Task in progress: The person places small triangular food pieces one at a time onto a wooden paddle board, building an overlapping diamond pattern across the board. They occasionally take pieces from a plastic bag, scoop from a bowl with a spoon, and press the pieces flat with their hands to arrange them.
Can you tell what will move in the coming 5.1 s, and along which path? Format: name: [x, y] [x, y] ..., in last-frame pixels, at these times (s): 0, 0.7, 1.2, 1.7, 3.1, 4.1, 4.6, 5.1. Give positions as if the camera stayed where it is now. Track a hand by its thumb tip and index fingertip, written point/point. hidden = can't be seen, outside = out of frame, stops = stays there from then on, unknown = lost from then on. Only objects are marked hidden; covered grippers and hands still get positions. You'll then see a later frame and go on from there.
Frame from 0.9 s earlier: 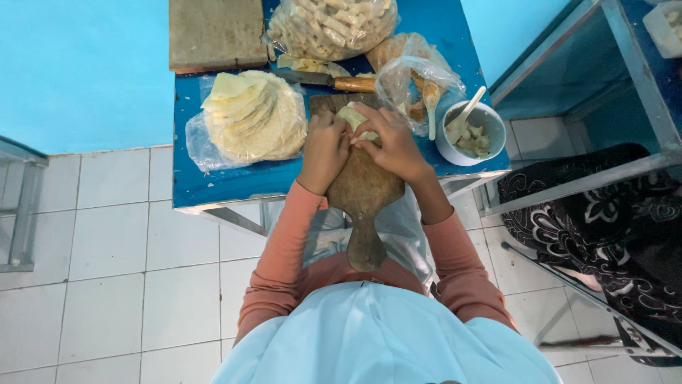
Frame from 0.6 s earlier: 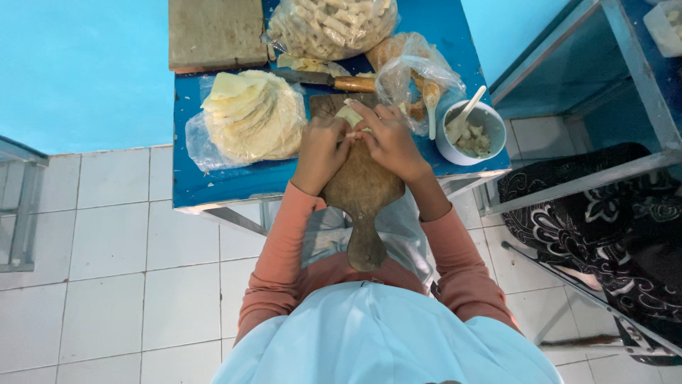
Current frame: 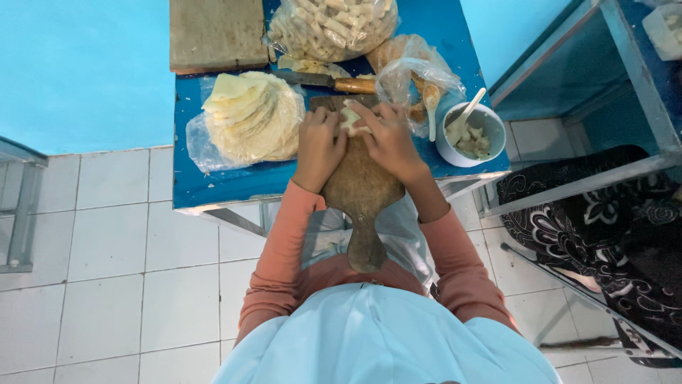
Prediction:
small rolled pastry wrapper: [353, 126] [354, 135] [353, 134] [355, 129] [354, 132] [358, 136] [377, 129] outside
left hand: [345, 132]/[342, 123] [348, 147]/[346, 137] [349, 149]/[346, 140] [355, 146]/[357, 139] [347, 133]/[347, 129] [358, 139]/[352, 109] [328, 148]/[324, 124] [340, 149]/[338, 128]
right hand: [363, 133]/[352, 103] [361, 146]/[356, 115] [362, 141]/[356, 114] [364, 138]/[357, 102] [359, 130]/[351, 102] [370, 132]/[378, 95] [375, 130]/[371, 85] outside

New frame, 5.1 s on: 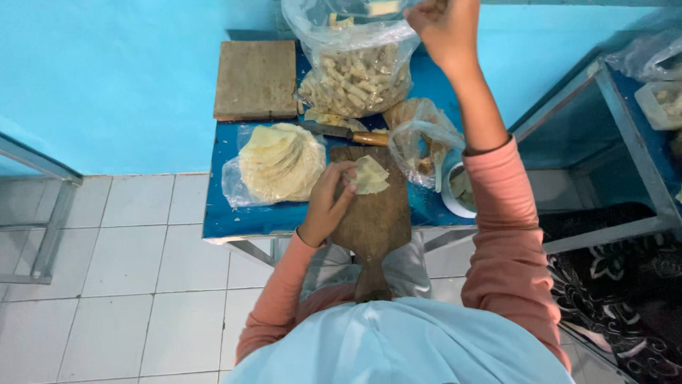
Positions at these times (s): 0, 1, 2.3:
clear plastic bag of orange filling: [422, 139] [415, 139] [423, 177]
white plastic spoon with orange coating: [438, 165] [428, 132] hidden
left hand: [354, 186]/[354, 166] [399, 112]/[403, 118] [397, 194]/[400, 192]
right hand: [409, 6]/outside [430, 151]/[433, 131] [396, 130]/[404, 103]

